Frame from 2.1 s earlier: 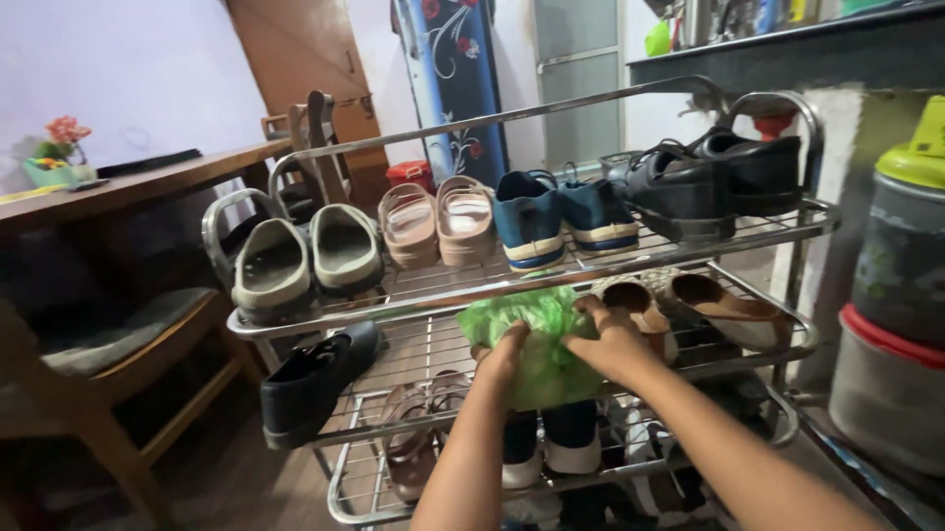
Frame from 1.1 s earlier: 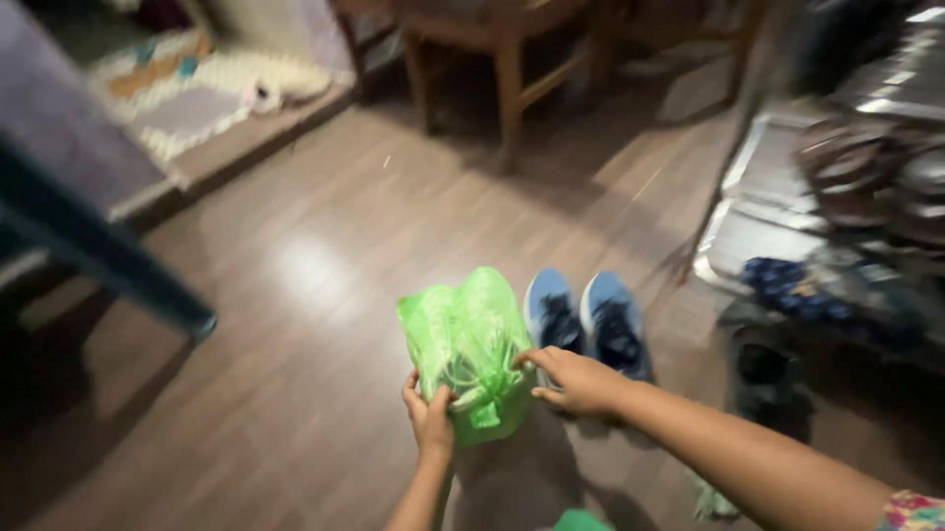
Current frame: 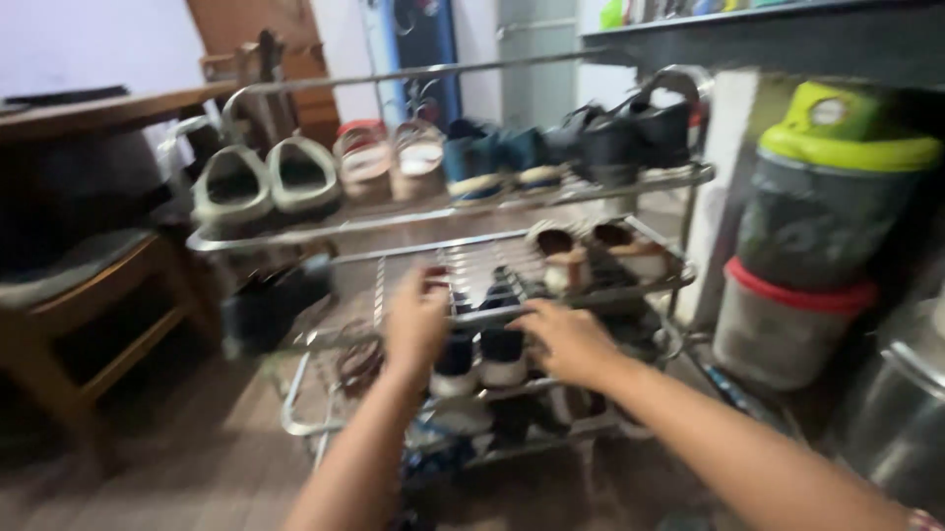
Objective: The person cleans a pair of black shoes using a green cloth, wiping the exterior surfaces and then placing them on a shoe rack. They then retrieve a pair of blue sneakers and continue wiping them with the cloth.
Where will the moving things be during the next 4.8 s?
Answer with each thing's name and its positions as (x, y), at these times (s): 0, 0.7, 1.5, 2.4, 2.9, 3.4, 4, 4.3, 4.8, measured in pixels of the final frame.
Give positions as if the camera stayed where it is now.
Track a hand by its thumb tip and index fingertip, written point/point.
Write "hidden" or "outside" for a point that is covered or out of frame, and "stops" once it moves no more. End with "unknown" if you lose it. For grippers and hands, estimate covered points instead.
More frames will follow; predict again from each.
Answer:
woven tan shoe: (560, 254) (577, 241) outside outside stops
woven tan shoe: (628, 246) (638, 233) outside outside stops
black strap shoe: (410, 521) (410, 521) (410, 521) (418, 517) (422, 505) (414, 507) (411, 506) outside outside
light green cloth: outside outside outside outside outside outside outside (496, 504) outside
left hand: (439, 297)/(441, 276) (599, 287)/(611, 255) outside outside outside/(409, 520) outside outside/(418, 528) outside outside
right hand: (532, 356)/(513, 328) (644, 269)/(650, 250) outside outside outside outside outside/(422, 524) (481, 506)/(495, 478) outside/(506, 520)

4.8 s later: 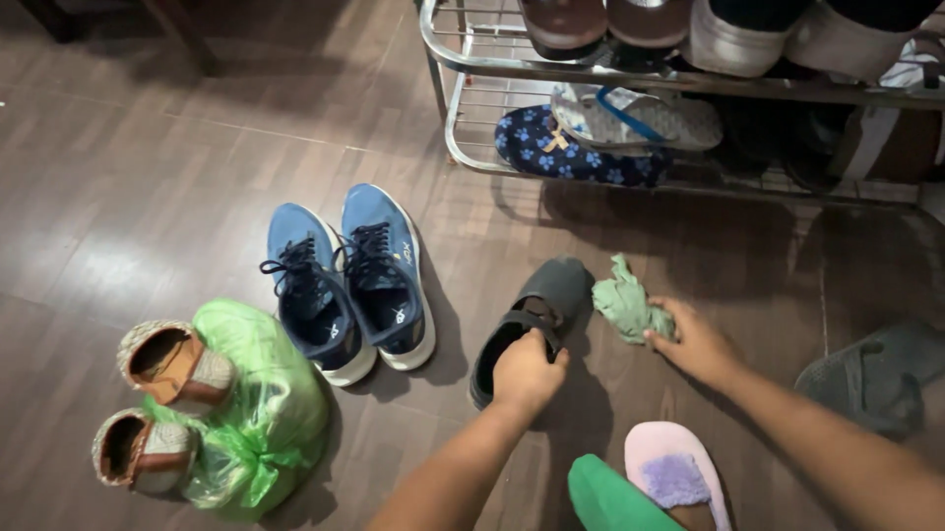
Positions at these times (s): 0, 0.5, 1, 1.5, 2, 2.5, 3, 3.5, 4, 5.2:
black strap shoe: (532, 327) (543, 319) (578, 318) (587, 327) (581, 332) (582, 330) (573, 341) (571, 343) (577, 342) (632, 308)
light green cloth: (629, 304) (625, 306) (661, 332) (678, 256) (624, 249) (641, 254) (614, 259) (601, 268) (589, 263) (685, 257)
left hand: (566, 350)/(541, 345) (532, 290)/(552, 296) (610, 323)/(591, 299) (571, 330)/(588, 323) (577, 319)/(612, 313) (578, 323)/(609, 325) (581, 331)/(608, 333) (573, 334)/(609, 329) (578, 335)/(605, 331) (638, 339)/(572, 289)
right hand: (643, 332)/(653, 303) (623, 308)/(619, 279) (665, 307)/(670, 287) (705, 251)/(698, 239) (623, 279)/(611, 250) (651, 270)/(643, 250) (628, 285)/(611, 263) (621, 289)/(607, 268) (610, 289)/(601, 271) (677, 256)/(681, 241)

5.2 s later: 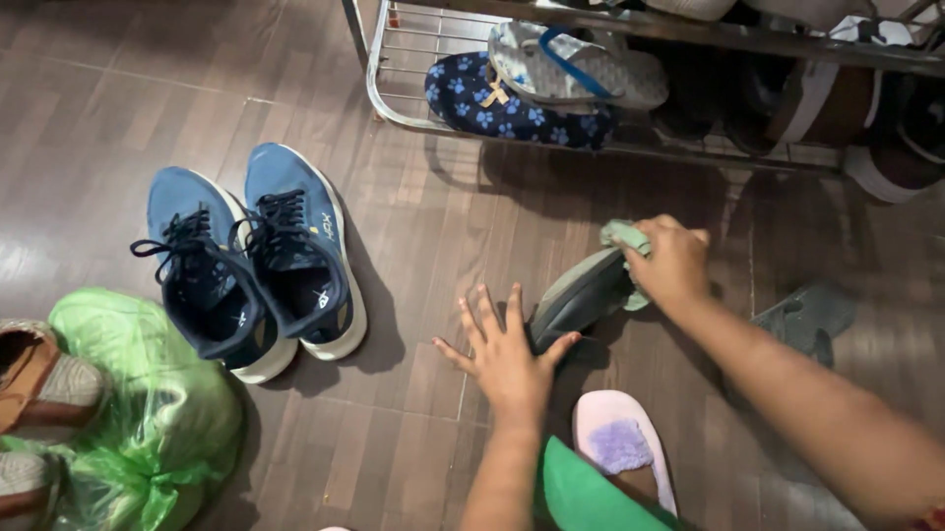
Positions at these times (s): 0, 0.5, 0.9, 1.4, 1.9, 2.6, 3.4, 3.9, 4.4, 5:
black strap shoe: (573, 302) (568, 314) (569, 313) (561, 304) (536, 279) (530, 322) (516, 325) (524, 319) (521, 325) (525, 330)
light green cloth: (626, 248) (583, 273) (571, 279) (596, 233) (643, 262) (575, 258) (545, 267) (539, 276) (537, 271) (521, 278)
left hand: (579, 336)/(511, 284) (580, 329)/(513, 275) (521, 300)/(499, 268) (525, 293)/(509, 270) (568, 311)/(530, 287) (538, 323)/(524, 306) (536, 291)/(525, 326) (530, 296)/(525, 318) (531, 298)/(526, 315) (536, 307)/(529, 313)
right hand: (619, 248)/(623, 232) (592, 283)/(586, 265) (580, 308)/(568, 280) (600, 232)/(600, 217) (684, 233)/(668, 229) (569, 262)/(567, 245) (559, 276)/(554, 260) (550, 288)/(542, 273) (552, 280)/(545, 268) (531, 279)/(522, 272)

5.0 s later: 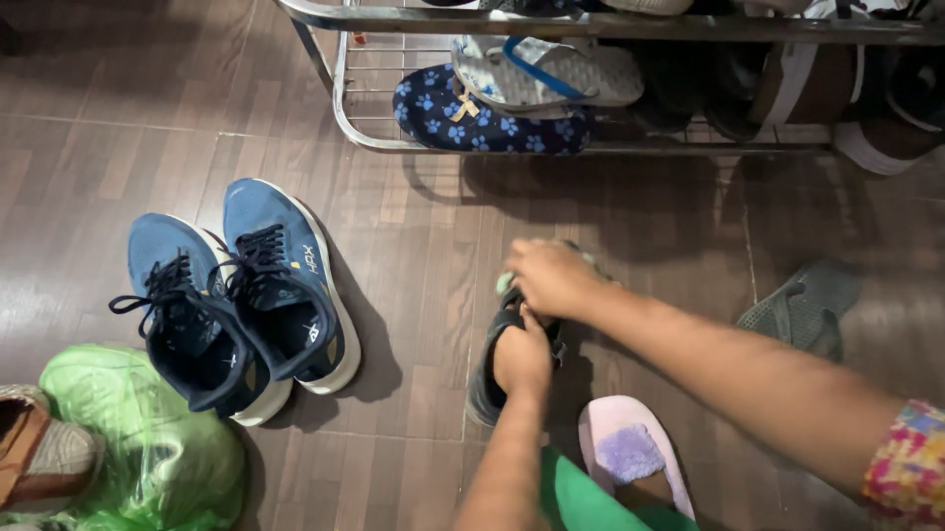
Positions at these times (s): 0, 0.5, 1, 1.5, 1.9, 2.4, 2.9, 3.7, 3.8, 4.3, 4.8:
black strap shoe: (520, 333) (519, 330) (522, 327) (519, 324) (528, 323) (524, 299) (523, 303) (527, 302) (527, 300) (522, 302) (526, 321)
light green cloth: (509, 282) (547, 280) (555, 294) (563, 264) (590, 277) (634, 267) (554, 271) (568, 233) (565, 230) (559, 298) (594, 279)
left hand: (528, 309)/(523, 314) (523, 303)/(516, 308) (522, 300)/(515, 305) (522, 296)/(514, 302) (535, 302)/(518, 302) (538, 351)/(519, 338) (521, 322)/(490, 301) (517, 318)/(492, 307) (509, 311)/(480, 298) (536, 316)/(522, 301) (545, 328)/(531, 318)
right hand: (520, 282)/(509, 275) (549, 285)/(544, 267) (556, 298)/(554, 281) (566, 270)/(569, 249) (580, 260)/(587, 248) (632, 242)/(631, 230) (573, 290)/(555, 277) (569, 221)/(561, 204) (565, 227)/(563, 204) (579, 304)/(560, 294) (605, 300)/(598, 284)

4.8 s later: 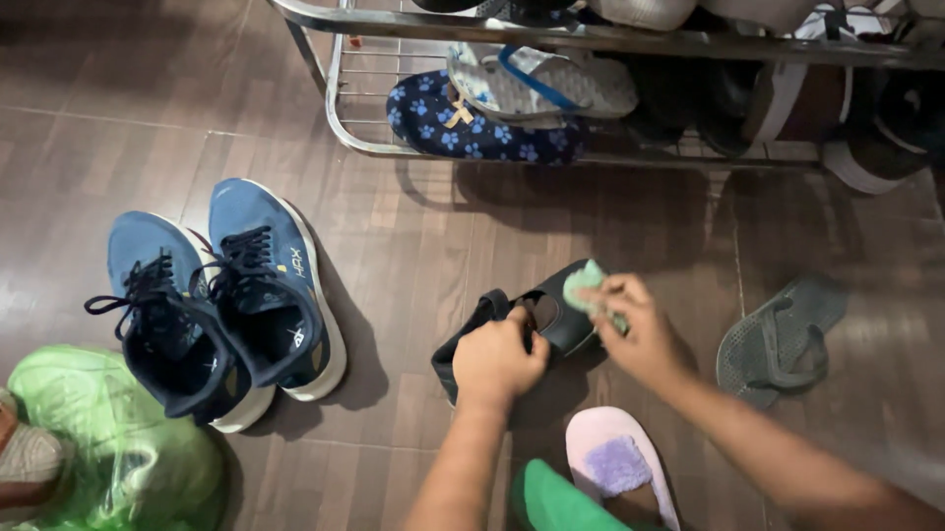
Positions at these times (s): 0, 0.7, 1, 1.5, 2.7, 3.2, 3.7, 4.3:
black strap shoe: (520, 329) (536, 325) (545, 313) (537, 316) (531, 330) (539, 334) (541, 325) (530, 346)
light green cloth: (588, 289) (575, 307) (594, 259) (563, 293) (592, 269) (539, 292) (616, 276) (546, 286)
left hand: (538, 336)/(525, 327) (558, 358)/(532, 315) (553, 351)/(520, 312) (549, 344)/(510, 311) (550, 364)/(536, 326) (499, 312)/(535, 317) (522, 288)/(551, 295) (587, 350)/(574, 334)
right hand: (598, 310)/(592, 293) (589, 322)/(577, 311) (600, 262)/(579, 239) (582, 310)/(559, 294) (602, 261)/(593, 243) (560, 318)/(536, 299) (618, 261)/(614, 250) (584, 312)/(545, 294)

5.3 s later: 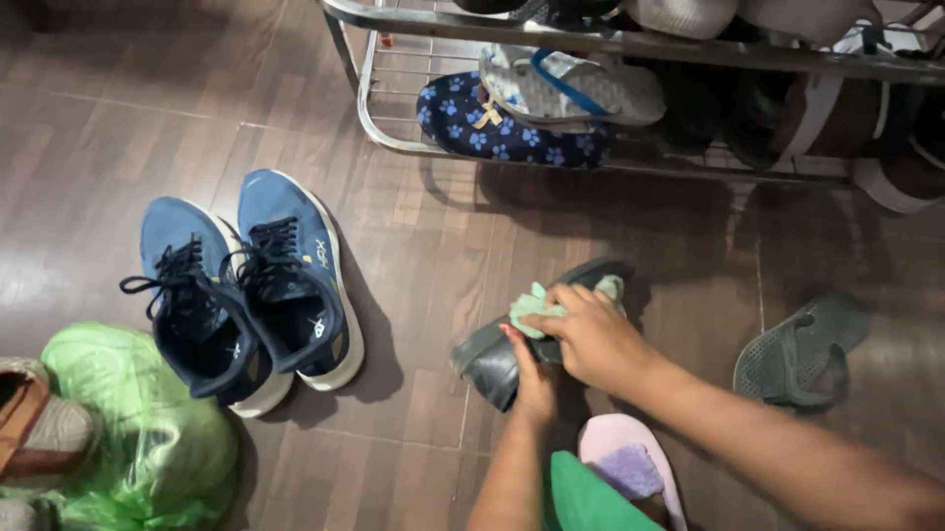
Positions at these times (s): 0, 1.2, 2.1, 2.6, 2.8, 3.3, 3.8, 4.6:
black strap shoe: (532, 333) (546, 310) (520, 316) (519, 294) (530, 312) stops
light green cloth: (534, 310) (629, 257) (578, 257) (646, 300) (643, 275) (621, 339) (613, 333) (604, 299)
left hand: (502, 334)/(558, 311) (550, 331)/(508, 303) (508, 305)/(531, 293) (572, 300)/(552, 299) (533, 291)/(530, 284) (550, 274)/(530, 285) (567, 297)/(531, 294) (540, 252)/(540, 307)
right hand: (563, 336)/(523, 322) (642, 270)/(632, 241) (620, 282)/(610, 266) (667, 278)/(665, 270) (659, 261)/(658, 248) (631, 329)/(634, 312) (615, 343)/(606, 323) (601, 290)/(598, 281)

